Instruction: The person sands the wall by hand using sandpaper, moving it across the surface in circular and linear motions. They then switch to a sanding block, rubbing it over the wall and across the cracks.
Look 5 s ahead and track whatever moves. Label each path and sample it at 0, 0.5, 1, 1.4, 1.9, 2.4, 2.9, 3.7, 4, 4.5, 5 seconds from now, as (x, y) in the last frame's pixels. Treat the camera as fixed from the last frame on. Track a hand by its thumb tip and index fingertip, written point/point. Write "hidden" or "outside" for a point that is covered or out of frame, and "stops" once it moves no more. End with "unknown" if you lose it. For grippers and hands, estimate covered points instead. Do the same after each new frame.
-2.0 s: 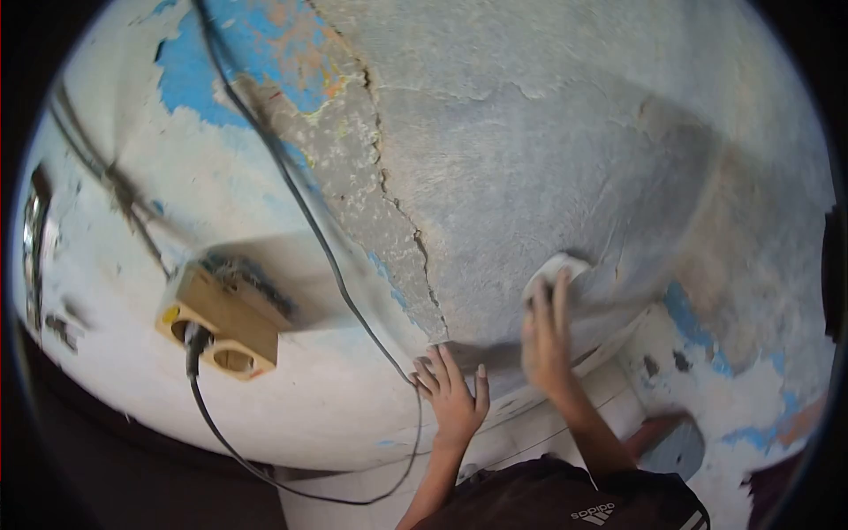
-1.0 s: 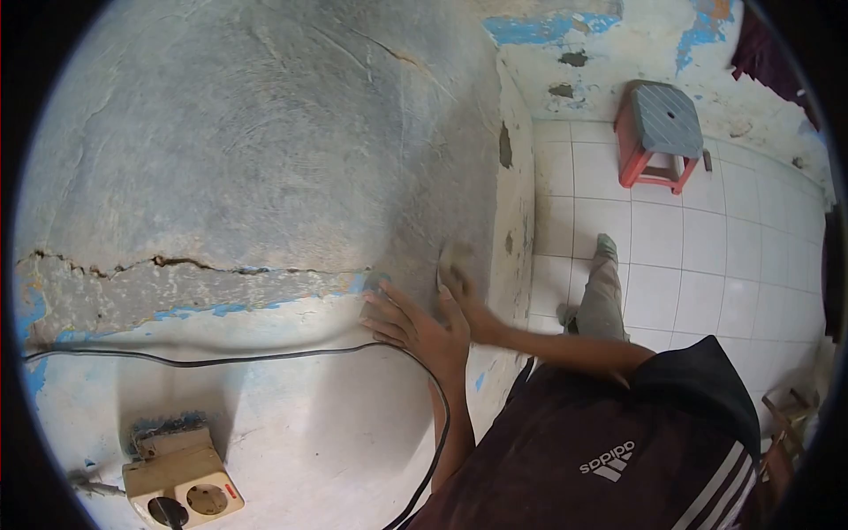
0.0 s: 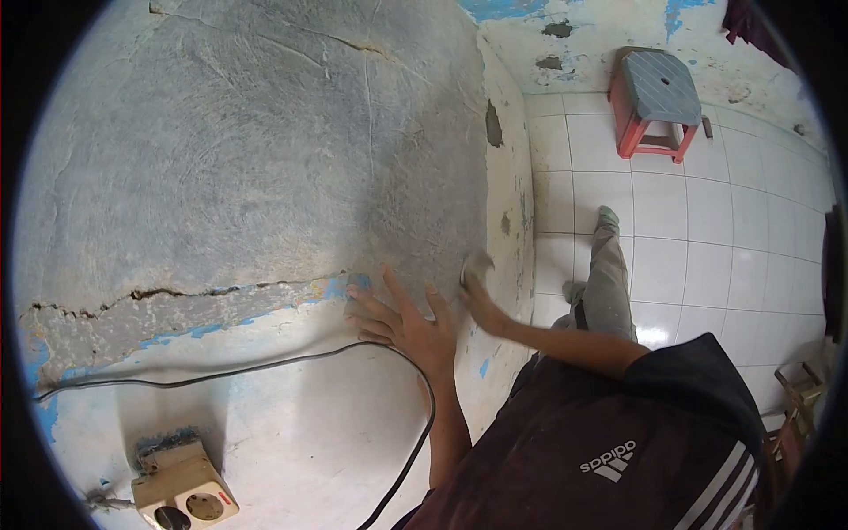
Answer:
white sandpaper sheet: (474, 270) (472, 253) (457, 179) (430, 64) (406, 21) outside outside outside outside outside outside
left hand: (430, 290)/(384, 269) (430, 278)/(384, 257) (425, 214)/(372, 205) (405, 150)/(348, 142) (400, 88)/(348, 81) (396, 49)/(348, 47) outside/(329, 6) outside outside outside/(297, 10) outside/(327, 6)
right hand: (461, 296)/(459, 278) (465, 289)/(454, 266) (455, 214)/(445, 191) (422, 104)/(416, 78) (411, 49)/(403, 32) (402, 21)/(396, 0) outside outside outside outside outside

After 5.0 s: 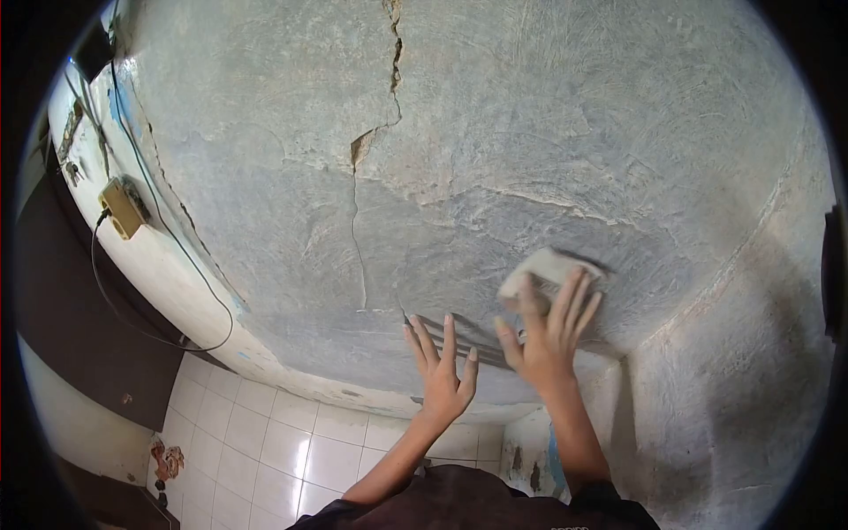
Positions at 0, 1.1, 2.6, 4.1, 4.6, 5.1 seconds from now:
white sandpaper sheet: (549, 278) (414, 190) (260, 163) (300, 337) (284, 356) (297, 374)
left hand: (473, 355)/(449, 317) (296, 317)/(280, 285) (255, 308)/(238, 279) (241, 347)/(243, 322) (236, 356)/(252, 343) (233, 359)/(250, 351)
right hand: (516, 311)/(548, 263) (373, 256)/(377, 195) (259, 221)/(244, 173) (282, 346)/(291, 334) (259, 341)/(280, 349) (279, 359)/(295, 363)

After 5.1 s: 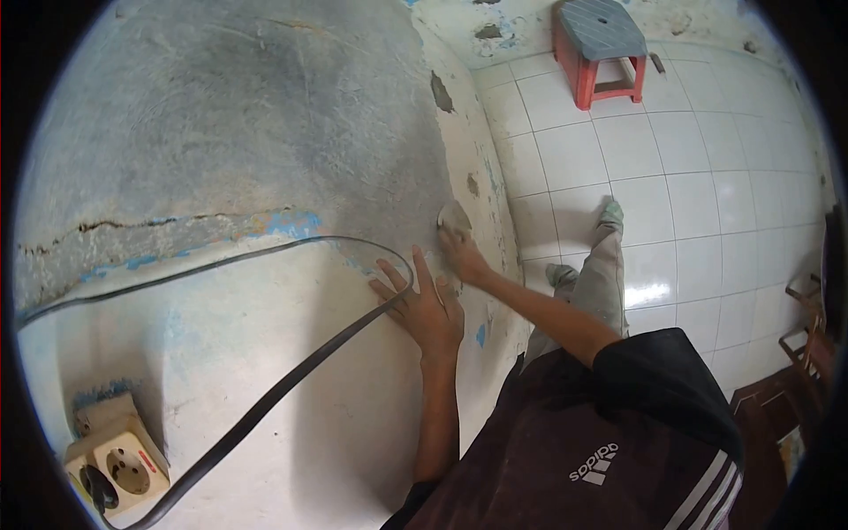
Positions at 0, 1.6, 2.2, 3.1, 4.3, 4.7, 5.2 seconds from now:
white sandpaper sheet: (453, 221) (449, 205) (448, 191) (400, 72) outside outside outside
left hand: (441, 277)/(414, 251) (437, 184)/(404, 171) (429, 164)/(390, 158) (362, 42)/(325, 47) outside outside outside
right hand: (445, 257)/(439, 231) (438, 225)/(436, 214) (430, 223)/(431, 196) (391, 93)/(391, 77) outside outside outside

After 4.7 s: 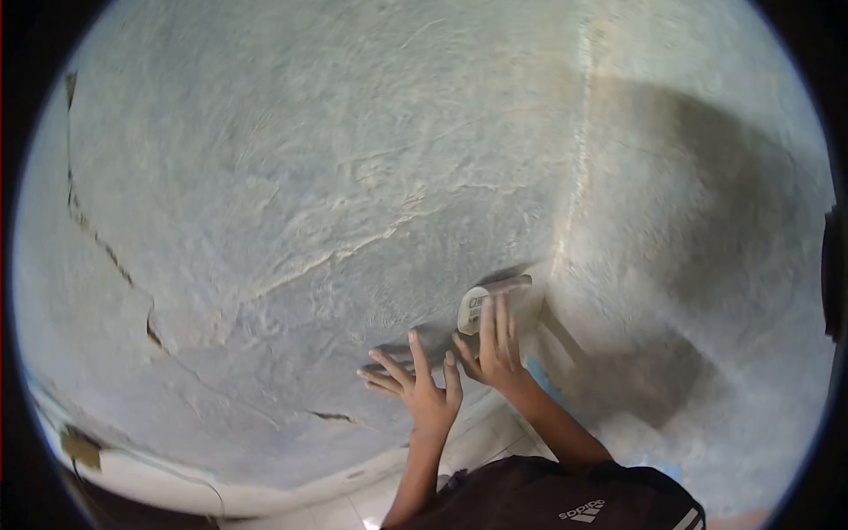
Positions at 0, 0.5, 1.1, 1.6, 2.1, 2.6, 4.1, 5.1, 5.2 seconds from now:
white sandpaper sheet: (488, 303) (459, 296) (393, 283) (285, 368) (265, 393) (259, 408) (134, 428) (215, 450) (239, 465)
left hand: (446, 359)/(409, 334) (425, 366)/(390, 346) (341, 407)/(303, 386) (265, 447)/(231, 426) (270, 451)/(233, 430) (271, 446)/(236, 427) (213, 483)/(190, 464) (232, 500)/(208, 477) (233, 504)/(211, 479)
right hand: (465, 331)/(487, 291) (441, 344)/(434, 309) (370, 356)/(363, 300) (281, 403)/(271, 360) (273, 413)/(247, 376) (260, 435)/(233, 407) (151, 459)/(131, 428) (217, 466)/(208, 446) (239, 477)/(231, 461)

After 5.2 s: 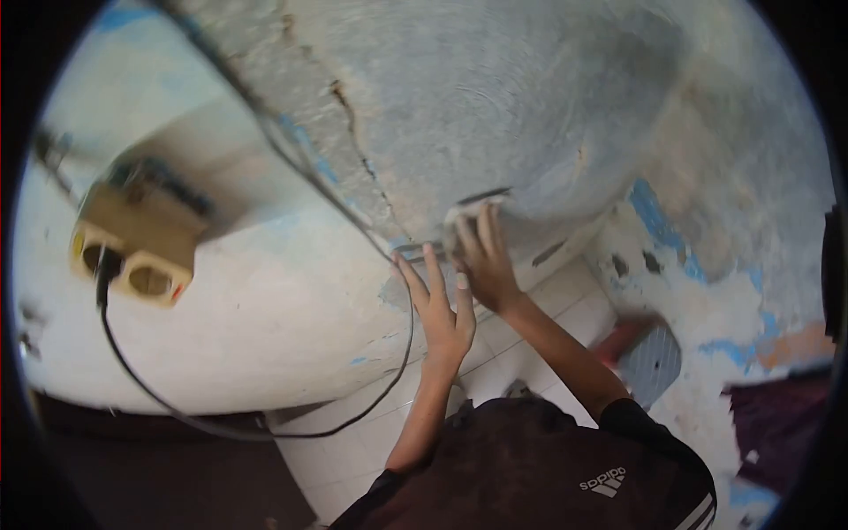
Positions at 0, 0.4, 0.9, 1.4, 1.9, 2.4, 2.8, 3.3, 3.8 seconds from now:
white sandpaper sheet: (473, 219) (452, 272) (436, 302) (455, 279) (491, 226) (555, 146) (575, 137) (602, 80) (622, 61)
left hand: (466, 282)/(432, 247) (432, 300)/(382, 272) (429, 325)/(394, 288) (443, 294)/(404, 258) (475, 256)/(437, 224) (518, 214)/(480, 187) (549, 187)/(514, 156) (546, 198)/(515, 166) (594, 160)/(558, 129)
right hand: (457, 248)/(465, 211) (429, 288)/(463, 268) (410, 305)/(438, 296) (429, 285)/(458, 270) (463, 249)/(485, 218) (523, 182)/(543, 143) (547, 170)/(565, 133) (576, 118)/(589, 83) (613, 93)/(615, 59)

